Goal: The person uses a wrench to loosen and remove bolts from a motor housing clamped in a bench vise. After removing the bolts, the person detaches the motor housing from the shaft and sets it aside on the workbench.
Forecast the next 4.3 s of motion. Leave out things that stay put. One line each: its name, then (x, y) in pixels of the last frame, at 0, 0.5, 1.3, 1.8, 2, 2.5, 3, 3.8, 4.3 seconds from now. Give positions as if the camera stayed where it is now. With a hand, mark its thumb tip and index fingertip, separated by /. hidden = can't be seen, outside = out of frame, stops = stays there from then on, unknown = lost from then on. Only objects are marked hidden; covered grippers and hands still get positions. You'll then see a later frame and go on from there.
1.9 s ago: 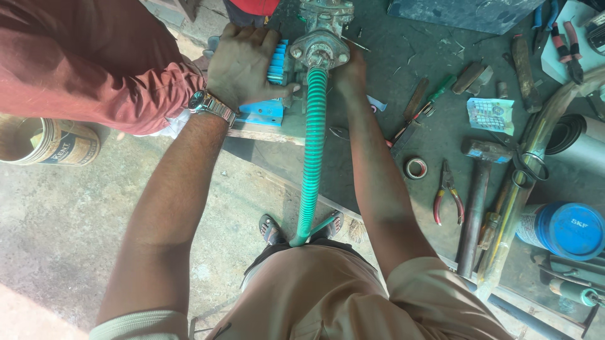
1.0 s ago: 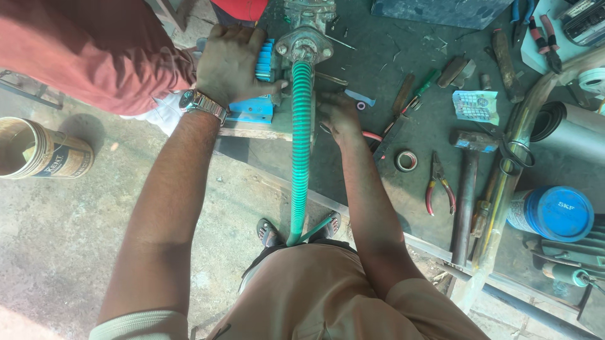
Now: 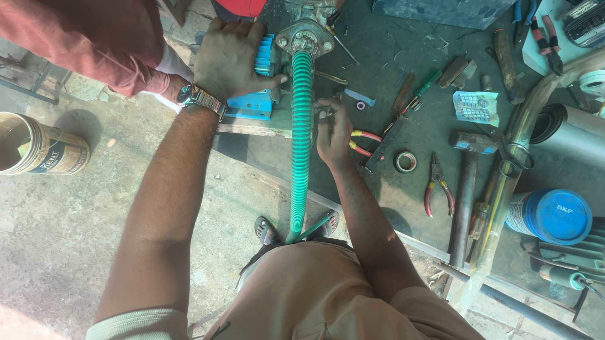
right hand: (325, 113)/(322, 103) (320, 116)/(318, 108) (319, 118)/(313, 111) (321, 119)/(315, 116) (324, 116)/(318, 113) (324, 111)/(318, 112) (311, 121)/(311, 117) (332, 105)/(324, 108) (329, 89)/(322, 96)

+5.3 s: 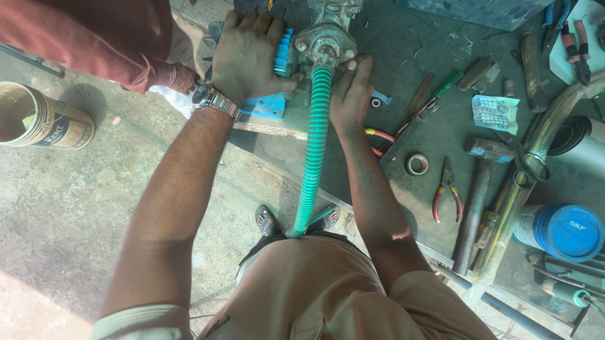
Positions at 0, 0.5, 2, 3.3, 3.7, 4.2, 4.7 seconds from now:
small metal wrench: hidden hidden (348, 89) (334, 110) (335, 92) (336, 68) hidden
left hand: (296, 81)/(273, 33) (296, 78)/(277, 30) (295, 71)/(271, 26) (297, 68)/(271, 23) (296, 67)/(270, 26) (296, 72)/(277, 23) (295, 80)/(273, 35)
right hand: (352, 61)/(347, 61) (335, 47)/(335, 39) (370, 81)/(368, 73) (334, 112)/(329, 104) (330, 98)/(330, 94) (355, 69)/(346, 65) (321, 67)/(321, 60)

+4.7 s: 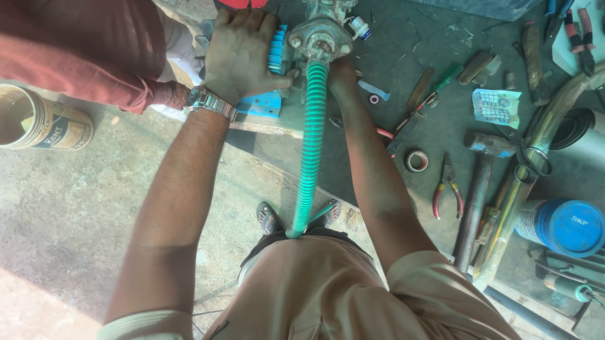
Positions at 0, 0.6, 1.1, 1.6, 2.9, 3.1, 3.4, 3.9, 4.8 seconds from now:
left hand: (293, 75)/(268, 28) (293, 71)/(266, 19) (290, 68)/(263, 19) (289, 67)/(262, 14) (290, 66)/(263, 11) (290, 66)/(262, 14) (292, 68)/(263, 13) (293, 71)/(266, 22) (291, 73)/(269, 24)
right hand: (321, 58)/(321, 51) (335, 68)/(330, 65) (352, 72)/(354, 71) (359, 91)/(354, 82) (341, 94)/(342, 73) (339, 93)/(342, 71) (341, 81)/(344, 56) (346, 71)/(340, 54) (310, 47)/(313, 33)

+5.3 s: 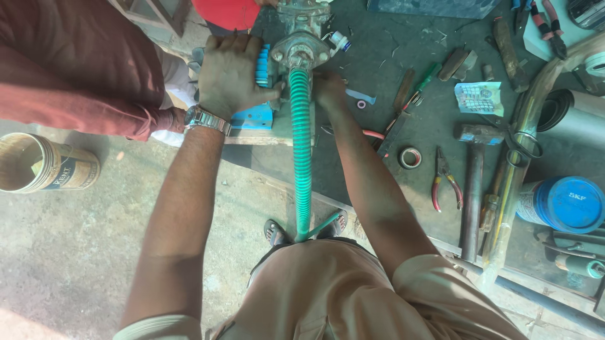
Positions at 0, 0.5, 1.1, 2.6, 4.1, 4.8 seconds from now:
right hand: (312, 76)/(312, 75) (334, 98)/(335, 95) (328, 110)/(333, 92) (322, 111)/(319, 98) (318, 105)/(315, 101) (328, 92)/(322, 85)

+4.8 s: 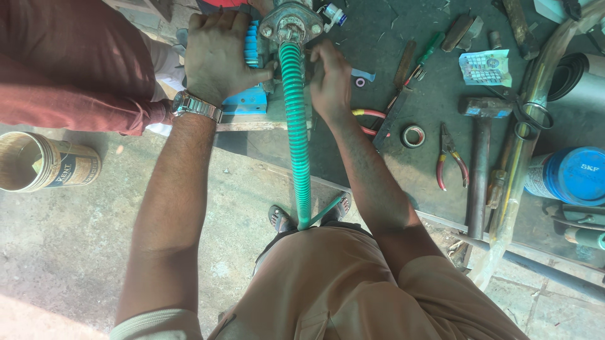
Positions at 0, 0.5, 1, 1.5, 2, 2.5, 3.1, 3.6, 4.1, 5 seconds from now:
small metal wrench: hidden hidden (315, 82) (325, 98) (316, 91) hidden hidden hidden (317, 82) (318, 99)
left hand: (272, 65)/(242, 22) (279, 66)/(244, 26) (277, 66)/(242, 25) (273, 63)/(240, 20) (272, 57)/(240, 14) (271, 59)/(239, 11) (272, 60)/(239, 5) (274, 70)/(243, 28) (275, 71)/(240, 29) (272, 64)/(238, 22)
right hand: (324, 64)/(317, 56) (310, 37)/(310, 20) (318, 74)/(320, 73) (324, 102)/(324, 96) (313, 95)/(315, 91) (311, 98)/(310, 88) (317, 72)/(312, 61) (335, 38)/(329, 27) (326, 73)/(330, 55) (324, 104)/(323, 92)

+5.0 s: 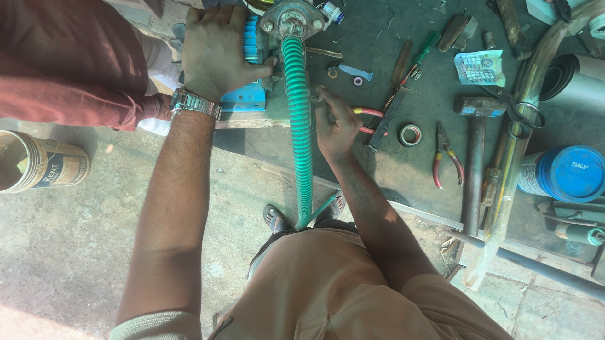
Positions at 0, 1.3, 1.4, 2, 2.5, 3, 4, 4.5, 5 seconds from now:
right hand: (322, 101)/(322, 89) (298, 113)/(303, 96) (298, 114)/(303, 96) (315, 100)/(315, 85) (312, 104)/(311, 95) (311, 111)/(306, 101) (313, 106)/(309, 101) (313, 102)/(310, 97) (312, 101)/(309, 95)

